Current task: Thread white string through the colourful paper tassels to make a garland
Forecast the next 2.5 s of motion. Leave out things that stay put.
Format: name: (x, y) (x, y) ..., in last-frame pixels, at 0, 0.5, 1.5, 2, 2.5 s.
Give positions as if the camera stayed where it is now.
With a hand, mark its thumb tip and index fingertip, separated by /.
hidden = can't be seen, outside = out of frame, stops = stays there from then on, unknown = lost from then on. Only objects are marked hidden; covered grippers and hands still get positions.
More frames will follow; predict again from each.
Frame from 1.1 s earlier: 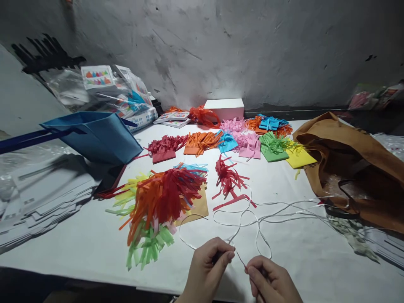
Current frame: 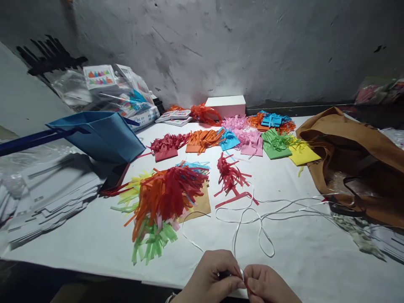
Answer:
thin metal needle: (246, 284) hidden hidden (246, 273) hidden
left hand: (244, 282)/(243, 290) (250, 301)/(240, 296) (241, 299)/(240, 287) (253, 290)/(244, 291) (250, 293)/(249, 299)
right hand: (247, 276)/(244, 287) (248, 291)/(238, 295) (249, 283)/(246, 291) (252, 282)/(247, 285) (266, 277)/(257, 288)

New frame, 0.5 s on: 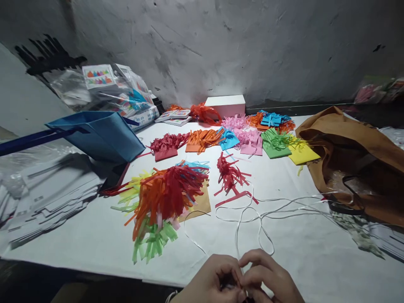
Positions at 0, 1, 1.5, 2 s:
left hand: (250, 298)/(240, 293) (241, 296)/(240, 285) (252, 287)/(244, 289) (250, 291)/(249, 296)
right hand: (248, 288)/(238, 292) (249, 281)/(246, 289) (252, 279)/(247, 282) (266, 275)/(256, 285)

